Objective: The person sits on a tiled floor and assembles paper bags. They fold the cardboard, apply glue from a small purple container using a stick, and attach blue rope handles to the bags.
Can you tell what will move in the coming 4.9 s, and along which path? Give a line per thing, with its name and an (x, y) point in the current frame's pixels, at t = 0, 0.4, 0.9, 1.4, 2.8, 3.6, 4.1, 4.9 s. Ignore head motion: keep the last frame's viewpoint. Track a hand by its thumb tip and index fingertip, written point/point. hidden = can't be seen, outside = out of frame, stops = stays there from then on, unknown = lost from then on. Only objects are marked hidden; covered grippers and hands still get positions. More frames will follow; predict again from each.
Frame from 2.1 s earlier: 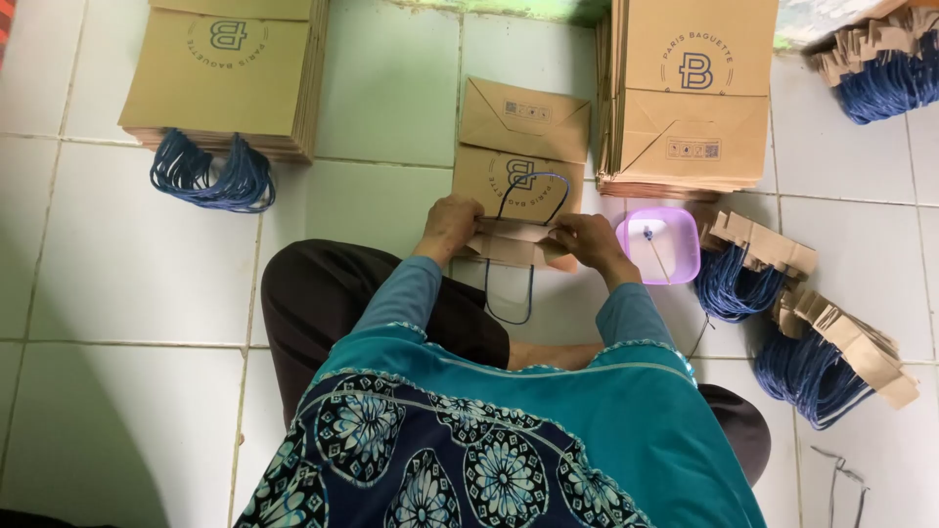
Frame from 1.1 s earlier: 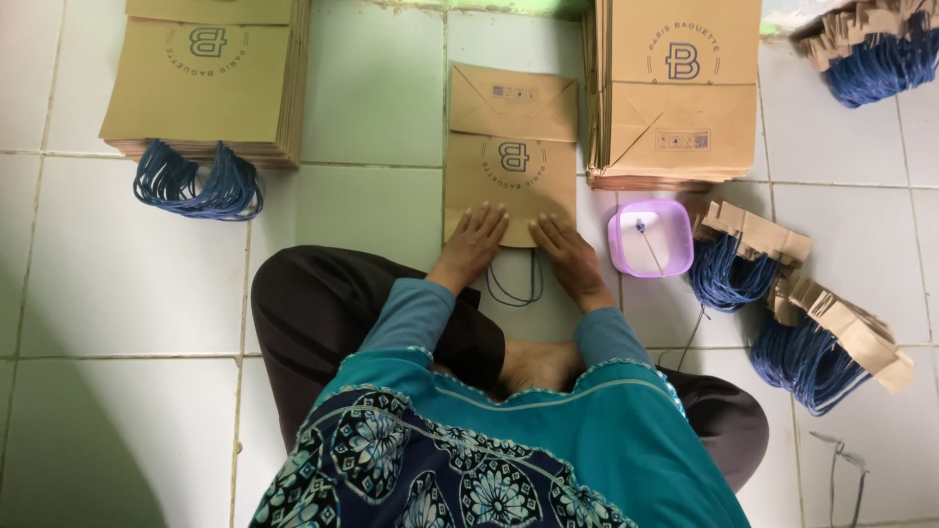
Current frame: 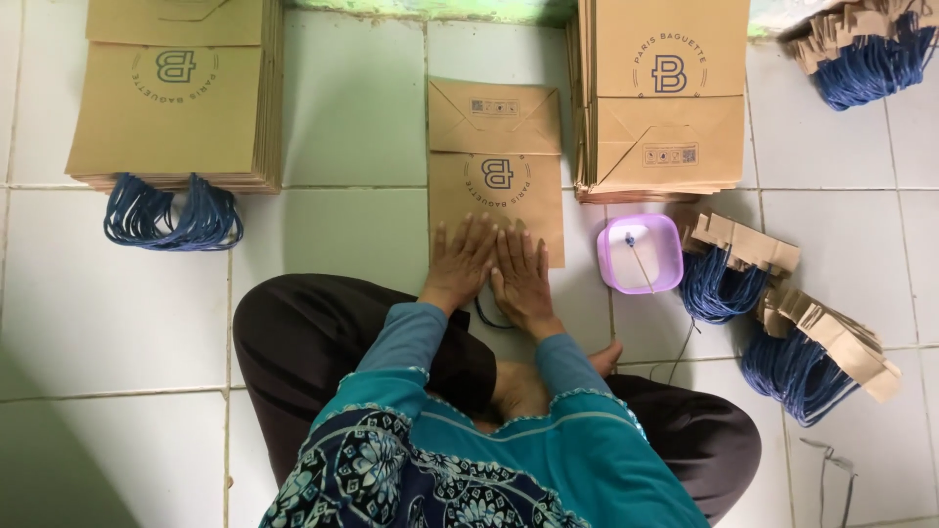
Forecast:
brown paper bag with blue handles: (496, 173) (495, 171) (496, 172) (496, 175) (499, 171) (508, 179) (500, 191) (192, 75)
left hand: (493, 261)/(498, 228) (492, 259)/(497, 226) (493, 268)/(496, 234) (491, 274)/(493, 237) (500, 253)/(499, 219) (471, 267)/(459, 242) (434, 272)/(426, 234) (56, 152)/(36, 147)
right hand: (490, 269)/(497, 232) (487, 274)/(495, 240) (488, 267)/(498, 239) (489, 260)/(505, 231) (495, 265)/(501, 229) (561, 273)/(575, 248) (570, 267)/(573, 251) (235, 170)/(275, 138)

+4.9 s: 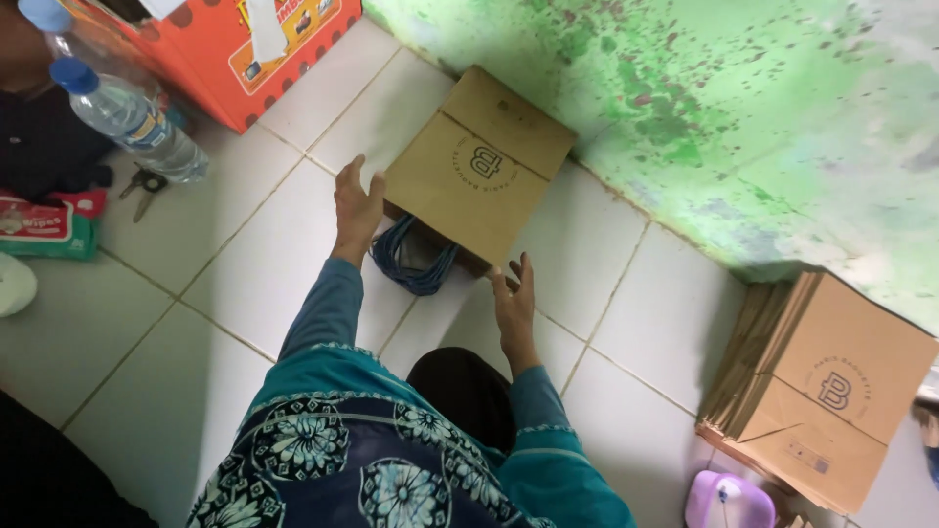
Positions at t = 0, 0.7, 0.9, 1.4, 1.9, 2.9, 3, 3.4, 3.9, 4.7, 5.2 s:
brown paper bag without handles: (835, 390) (835, 390) (835, 390) (835, 390) (835, 390) (874, 434) (851, 430) (710, 491) (650, 394) (632, 395) (632, 395)
left hand: (379, 174)/(362, 158) (387, 181)/(377, 164) (388, 176)/(372, 146) (606, 422)/(609, 405) (770, 441)/(751, 406) (790, 501)/(781, 454) (741, 472)/(752, 429) (647, 436)/(651, 402) (585, 400)/(590, 393) (662, 468)/(669, 446) outside
right hand: (496, 269)/(527, 256) (479, 261)/(513, 246) (520, 306)/(533, 293) (582, 444)/(575, 430) outside (800, 506)/(818, 500) outside outside outside/(742, 515) outside outside

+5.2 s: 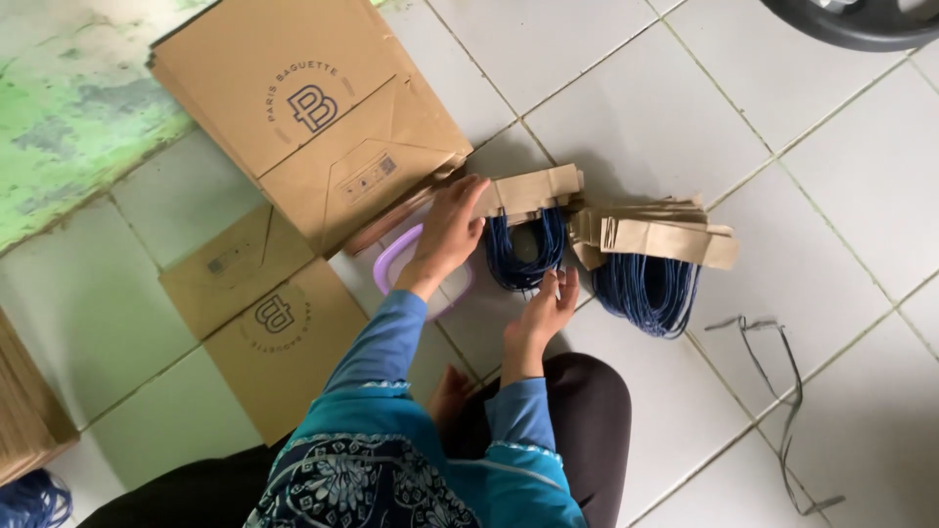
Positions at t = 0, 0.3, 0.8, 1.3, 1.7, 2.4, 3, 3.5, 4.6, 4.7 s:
blue rope handle with cardboard strip: (531, 191) (531, 189) (540, 182) (400, 316) (376, 440) (309, 396) (293, 412) (306, 402) (315, 388) (313, 389)
blue rope handle with cardboard strip: hidden hidden hidden (418, 289) (418, 395) (401, 384) stops
thin glue stick with blue tip: (444, 261) (444, 261) (444, 261) (444, 261) (444, 261) (443, 256) (438, 270) (436, 285) (389, 365) (379, 377)
left hand: (479, 219)/(486, 179) (480, 218)/(489, 184) (487, 215)/(500, 174) (383, 365)/(366, 318) (365, 450)/(374, 424) (310, 414)/(304, 402) (297, 425)/(294, 413) (303, 413)/(302, 397) (315, 404)/(308, 392) (313, 405)/(307, 390)
right hand: (551, 273)/(572, 269) (534, 268)/(562, 259) (554, 268)/(583, 257) (481, 345)/(494, 308) (450, 314)/(453, 301) (453, 276)/(459, 277) (445, 294)/(450, 299) (439, 303)/(443, 308) (388, 404)/(389, 398) (376, 417)/(380, 409)

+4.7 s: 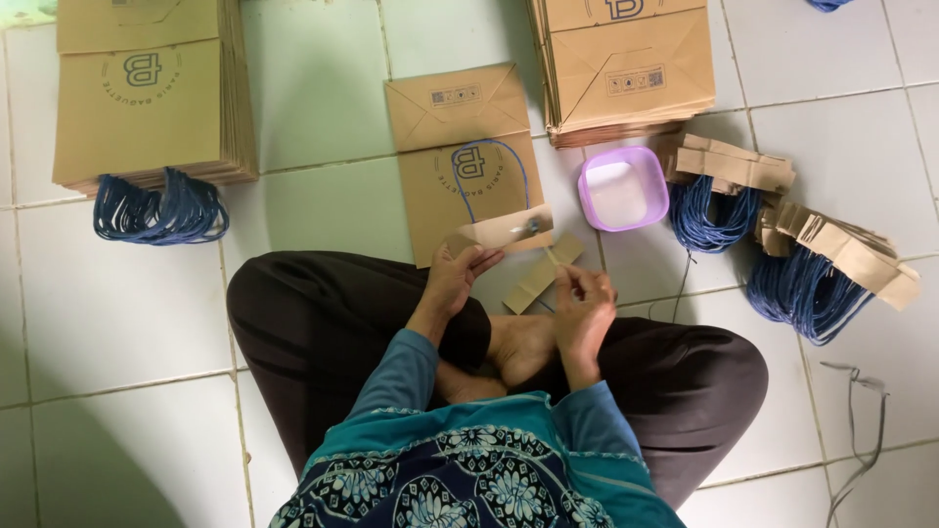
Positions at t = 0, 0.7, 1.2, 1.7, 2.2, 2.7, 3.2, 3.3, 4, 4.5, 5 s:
thin glue stick with blue tip: (550, 252) (528, 256) (567, 244) (508, 259) (525, 257) (574, 242) (568, 250) (570, 246) (566, 250) (552, 257) (536, 265)
right hand: (561, 273)/(565, 269) (537, 275)/(540, 269) (577, 265)/(579, 262) (521, 279)/(523, 271) (534, 278)/(535, 271) (586, 266)/(586, 261) (581, 273)/(583, 267) (582, 272)/(585, 266) (581, 276)/(582, 270) (567, 280)/(570, 276) (554, 275)/(581, 268)

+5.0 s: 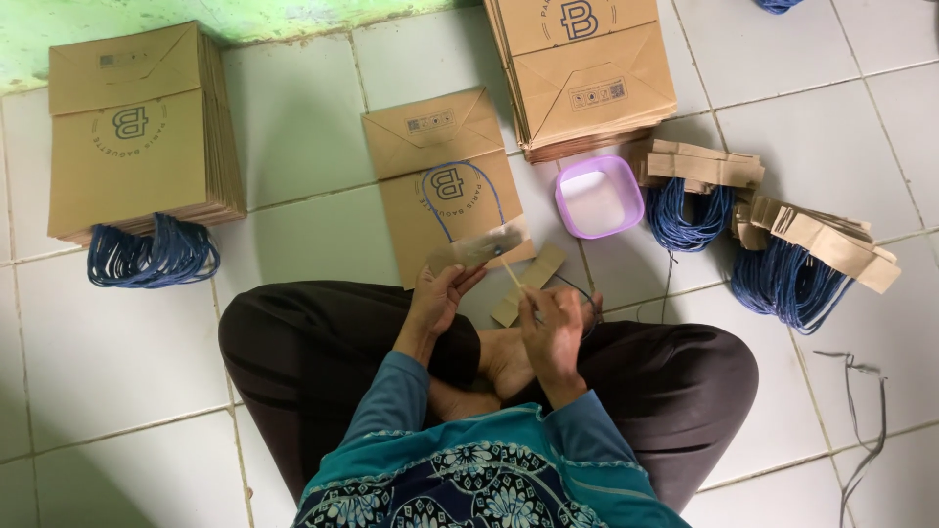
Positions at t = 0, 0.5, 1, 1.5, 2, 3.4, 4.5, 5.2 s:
thin glue stick with blue tip: (514, 277) (526, 268) (532, 262) (489, 269) (501, 274) (595, 224) (497, 276) (494, 278)
right hand: (531, 285)/(557, 276) (539, 291)/(540, 285) (546, 285)/(546, 279) (507, 290)/(511, 283) (511, 293)/(512, 287) (606, 235)/(607, 238) (510, 288)/(518, 278) (510, 299)/(511, 290)

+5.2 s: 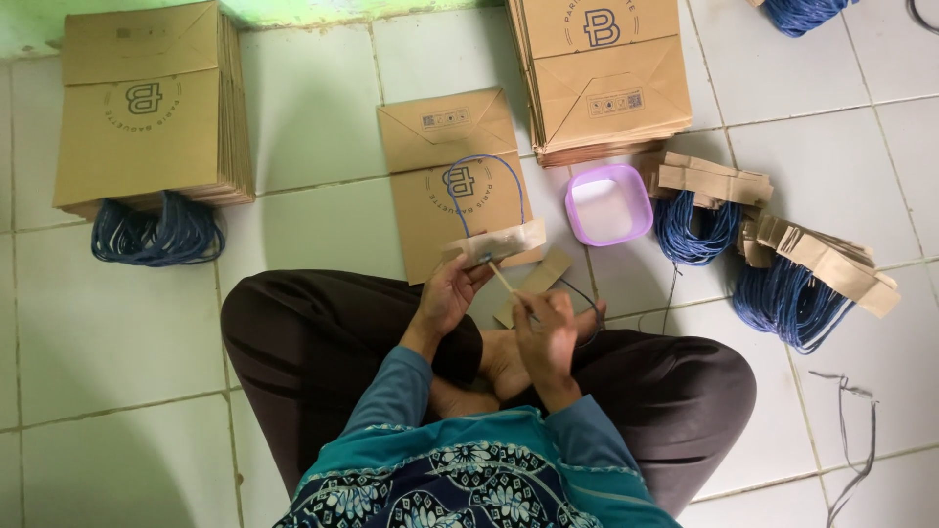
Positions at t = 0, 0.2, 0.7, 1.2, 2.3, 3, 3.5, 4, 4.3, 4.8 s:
thin glue stick with blue tip: (503, 279) (502, 276) (502, 277) (535, 262) (478, 277) (488, 274) (491, 274) (508, 273) stops
left hand: (462, 251)/(480, 234) (456, 249)/(479, 232) (461, 249)/(480, 232) (456, 248)/(478, 234) (484, 276)/(489, 241) (479, 276)/(486, 245) (482, 275)/(489, 242) (440, 238)/(477, 243) (469, 251)/(479, 226) (459, 249)/(471, 243)
right hand: (517, 300)/(519, 292) (518, 298)/(521, 290) (513, 298)/(515, 292) (551, 291)/(554, 283) (496, 298)/(497, 294) (509, 294)/(508, 288) (512, 293)/(511, 284) (536, 283)/(536, 283) (547, 275)/(541, 277) (522, 293)/(526, 287)

